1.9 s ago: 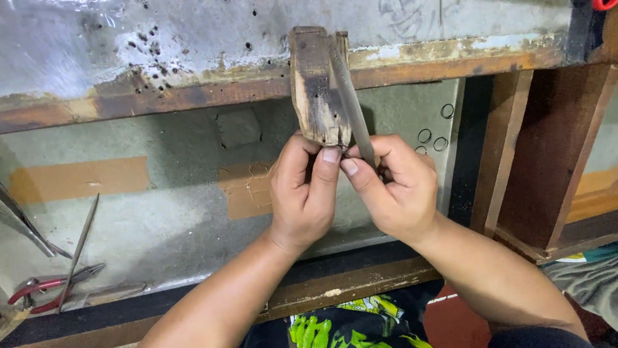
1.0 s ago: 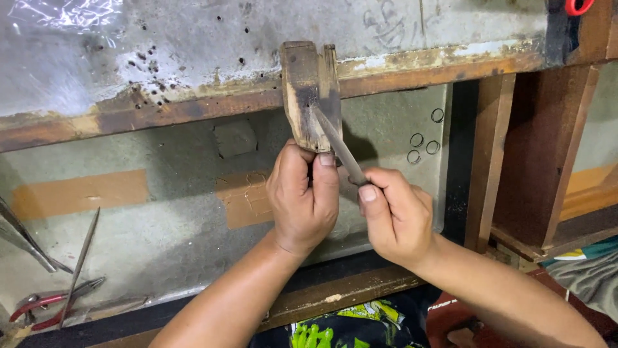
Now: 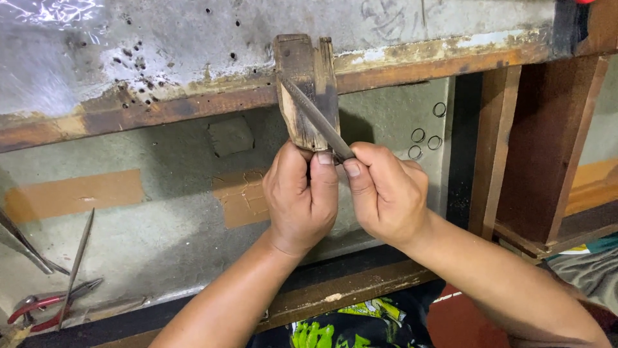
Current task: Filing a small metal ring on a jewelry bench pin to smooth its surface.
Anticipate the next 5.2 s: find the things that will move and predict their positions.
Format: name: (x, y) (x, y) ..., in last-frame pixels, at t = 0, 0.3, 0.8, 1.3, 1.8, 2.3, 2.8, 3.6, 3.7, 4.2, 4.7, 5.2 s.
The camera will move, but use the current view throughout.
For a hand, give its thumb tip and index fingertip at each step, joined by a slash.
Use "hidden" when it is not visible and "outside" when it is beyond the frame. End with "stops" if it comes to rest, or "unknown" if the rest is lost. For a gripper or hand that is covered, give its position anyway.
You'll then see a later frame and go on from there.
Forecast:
flat tapered metal file: (319, 120) (328, 136) (322, 131) (327, 133) (346, 146) (339, 150) (322, 133) (325, 133) (327, 133) (353, 155) (349, 158) (324, 135)
right hand: (357, 161)/(345, 158) (366, 172)/(356, 168) (364, 168)/(352, 168) (368, 168)/(356, 167) (379, 180)/(372, 179) (374, 181)/(367, 180) (362, 168)/(353, 167) (365, 170)/(356, 171) (366, 170)/(359, 170) (383, 185)/(373, 187) (380, 185)/(373, 186) (364, 169)/(355, 170)

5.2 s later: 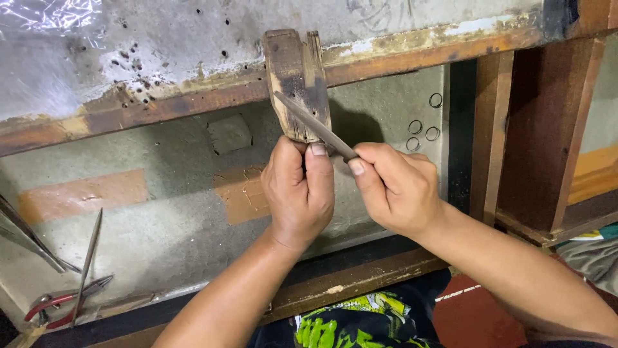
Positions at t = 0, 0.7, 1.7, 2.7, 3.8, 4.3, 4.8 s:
flat tapered metal file: (318, 128) (359, 154) (363, 149) (309, 121) (313, 121) (369, 141) (362, 168)
small metal ring: (329, 151) (326, 150) (328, 147) (328, 148) (327, 147) (324, 159) (342, 187)
left hand: (311, 146)/(314, 165) (307, 146)/(316, 166) (310, 144)/(318, 156) (310, 145)/(320, 155) (309, 143)/(319, 153) (307, 158)/(328, 165) (328, 182)/(353, 172)
right hand: (358, 159)/(350, 161) (392, 194)/(376, 169) (395, 195)/(381, 169) (358, 166)/(336, 144) (361, 163)/(340, 142) (365, 190)/(370, 160) (346, 194)/(346, 185)

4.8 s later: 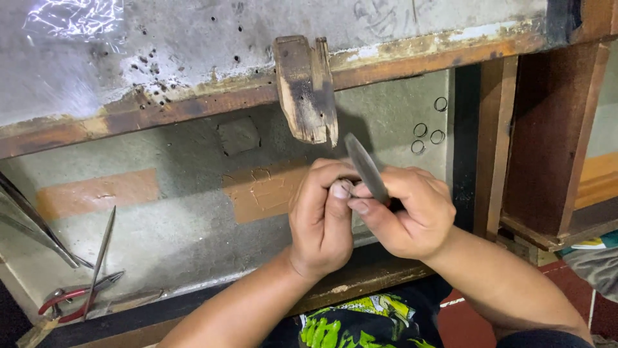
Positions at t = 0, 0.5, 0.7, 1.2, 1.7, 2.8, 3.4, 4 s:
flat tapered metal file: (367, 169) (391, 198) (400, 193) (401, 159) (362, 121) (375, 173) (371, 173) (378, 174)
small metal ring: (348, 187) (361, 197) (365, 196) (367, 192) (332, 146) (332, 151) (338, 153) (339, 153)
left hand: (334, 182)/(359, 172) (352, 190)/(368, 175) (354, 190)/(369, 176) (350, 190)/(366, 192) (334, 154)/(346, 173) (332, 152)/(337, 174) (331, 152)/(325, 186) (331, 154)/(330, 184)
right hand: (352, 194)/(352, 185) (361, 208)/(364, 203) (362, 212)/(366, 201) (372, 198)/(376, 185) (393, 180)/(393, 146) (411, 211)/(405, 191) (404, 214)/(400, 196) (409, 209)/(412, 195)

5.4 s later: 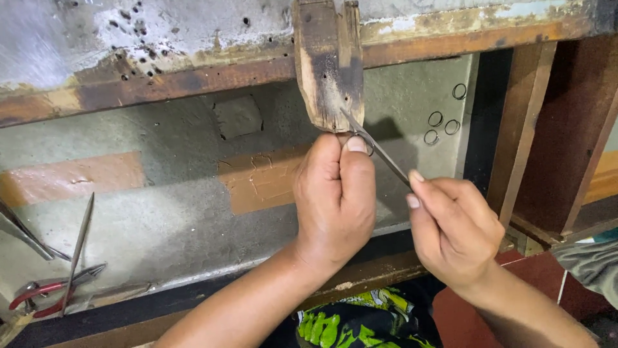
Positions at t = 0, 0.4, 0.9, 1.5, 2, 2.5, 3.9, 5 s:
flat tapered metal file: (379, 151) (359, 122) (336, 97) (347, 103) (323, 86) (315, 73) (392, 158) (381, 161)
small metal ring: (363, 145) (360, 144) (362, 143) (362, 143) (361, 143) (361, 141) (350, 137) (354, 139)
left hand: (354, 146)/(344, 179) (352, 147)/(348, 175) (352, 146)/(348, 172) (352, 145)/(348, 172) (351, 145)/(351, 168) (353, 144)/(351, 167) (352, 137)/(357, 162) (351, 142)/(362, 170)
right hand: (416, 190)/(416, 177) (409, 172)/(408, 157) (397, 153)/(393, 134) (400, 160)/(399, 139) (387, 146)/(385, 126) (383, 135)/(378, 114) (423, 198)/(416, 177) (402, 202)/(395, 180)

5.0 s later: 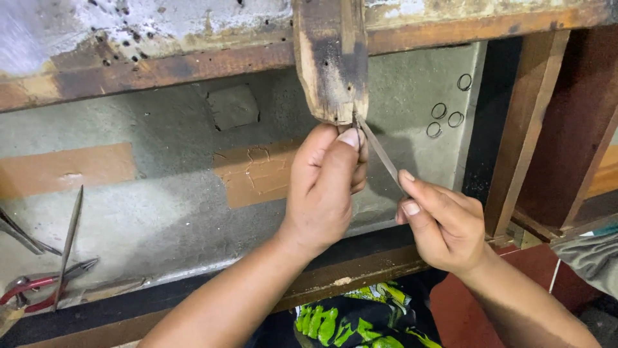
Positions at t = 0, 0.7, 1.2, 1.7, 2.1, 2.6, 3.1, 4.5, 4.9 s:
flat tapered metal file: (383, 158) (378, 146) (367, 127) (383, 147) (346, 92) (391, 156) (370, 91) (365, 122) (340, 77)
left hand: (354, 139)/(364, 168) (355, 137)/(367, 163) (355, 136)/(358, 161) (355, 137)/(356, 162) (355, 138)/(353, 162) (354, 136)/(355, 163) (353, 136)/(353, 160) (353, 139)/(351, 165) (351, 135)/(337, 167)
right hand: (404, 200)/(398, 177) (403, 193)/(395, 164) (403, 190)/(399, 160) (402, 191)/(401, 161) (386, 165)/(385, 134) (416, 195)/(417, 175) (413, 159)/(411, 134) (409, 167)/(401, 147) (396, 142)/(392, 119)

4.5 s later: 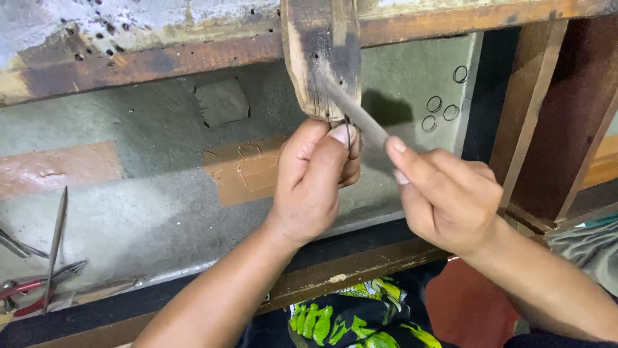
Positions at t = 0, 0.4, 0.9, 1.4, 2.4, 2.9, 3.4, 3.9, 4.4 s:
flat tapered metal file: (360, 117) (334, 71) (356, 59) (438, 159) (504, 129) (461, 139) (417, 113) (355, 98) (322, 97)
small metal ring: (348, 132) (347, 133) (345, 134) (389, 180) (435, 196) (418, 183) (383, 159) (360, 134) (360, 137)
left hand: (348, 135)/(346, 162) (346, 131)/(332, 165) (344, 132)/(333, 165) (383, 183)/(387, 161) (427, 213)/(436, 203) (414, 199)/(416, 178) (368, 155)/(375, 148) (344, 133)/(346, 141) (347, 132)/(344, 146)
right hand: (406, 162)/(397, 142) (392, 138)/(388, 113) (392, 134)/(403, 97) (396, 194)/(403, 183) (436, 182)/(432, 178) (428, 176)/(417, 164) (409, 173)/(397, 153) (398, 149)/(379, 133) (384, 132)/(363, 122)

